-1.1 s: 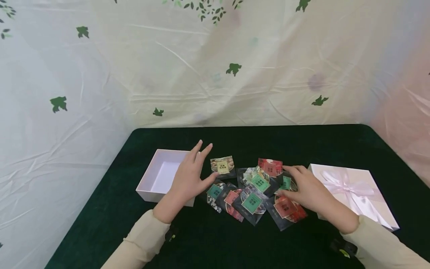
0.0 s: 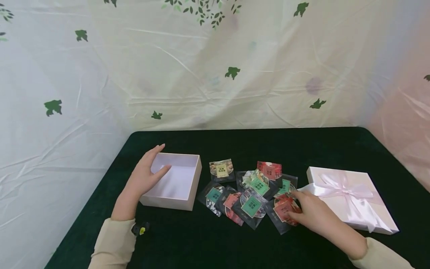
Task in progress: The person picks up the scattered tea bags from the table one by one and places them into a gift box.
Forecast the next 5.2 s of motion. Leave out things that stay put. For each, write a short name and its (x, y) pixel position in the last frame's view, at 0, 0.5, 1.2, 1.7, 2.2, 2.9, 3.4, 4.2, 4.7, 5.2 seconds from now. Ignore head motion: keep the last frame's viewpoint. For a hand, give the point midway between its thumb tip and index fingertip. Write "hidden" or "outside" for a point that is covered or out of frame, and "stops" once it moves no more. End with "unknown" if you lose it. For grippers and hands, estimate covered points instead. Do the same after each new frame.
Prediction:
red and black tea packet: (283, 213) (283, 213) (284, 214) (284, 212) (282, 211) (282, 207) (278, 201) (264, 183) (253, 173) (236, 162)
left hand: (168, 155) (153, 156) (150, 164) (150, 167) stops
right hand: (288, 206) (290, 210) (289, 215) (291, 211) (291, 205) (291, 199) (289, 190) (277, 172) (264, 162) (248, 152)

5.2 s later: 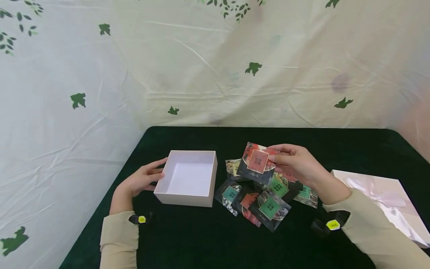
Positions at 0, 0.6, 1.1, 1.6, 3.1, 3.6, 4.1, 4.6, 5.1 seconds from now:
red and black tea packet: (257, 164) (230, 157) (213, 158) (199, 158) (182, 169) (181, 173) (188, 174) stops
right hand: (269, 153) (242, 146) (223, 147) (208, 147) (186, 158) (188, 157) (187, 159) (191, 159) (209, 165)

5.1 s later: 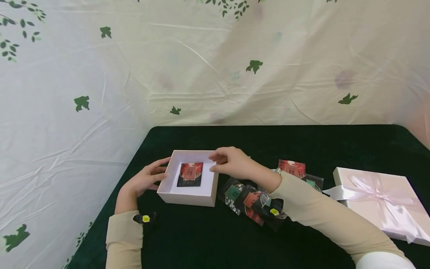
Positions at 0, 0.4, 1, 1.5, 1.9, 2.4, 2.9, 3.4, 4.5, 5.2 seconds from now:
gray tea packet with green label: (274, 212) (274, 212) (274, 212) (274, 212) (274, 212) (274, 208) (274, 208) (273, 208) (269, 204) (257, 185)
right hand: (210, 164) (230, 166) (263, 177) (280, 196) (284, 197) (283, 203) (283, 206) (282, 206) (279, 200) (266, 176)

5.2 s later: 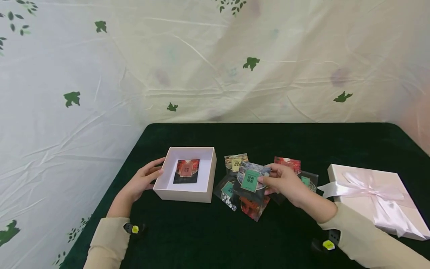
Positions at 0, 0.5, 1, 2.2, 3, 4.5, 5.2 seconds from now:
gray tea packet with green label: (251, 182) (234, 170) (220, 162) (195, 158) (190, 169) (190, 175) (190, 175)
right hand: (260, 173) (243, 163) (228, 156) (202, 148) (199, 154) (237, 168) (265, 173)

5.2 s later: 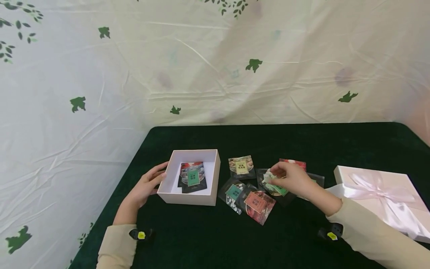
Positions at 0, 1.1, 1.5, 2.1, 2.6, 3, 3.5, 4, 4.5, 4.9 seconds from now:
green floral tea packet: (277, 188) (278, 186) (277, 187) (284, 189) (287, 190) (282, 187) (270, 180) (250, 171) (238, 164) (222, 159)
right hand: (269, 176) (279, 183) (279, 184) (285, 182) (290, 180) (288, 177) (277, 170) (258, 161) (245, 154) (230, 150)

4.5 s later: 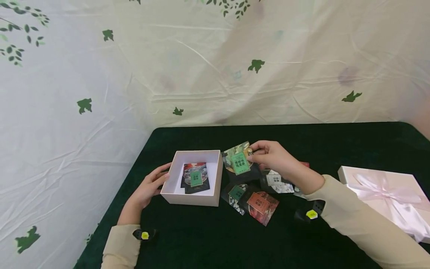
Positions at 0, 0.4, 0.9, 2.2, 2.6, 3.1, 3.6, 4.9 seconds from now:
green floral tea packet: (241, 164) (225, 159) (208, 166) (196, 179) (199, 182) stops
right hand: (248, 154) (233, 150) (215, 158) (200, 171) (203, 171) (211, 170) (226, 166) (274, 156)

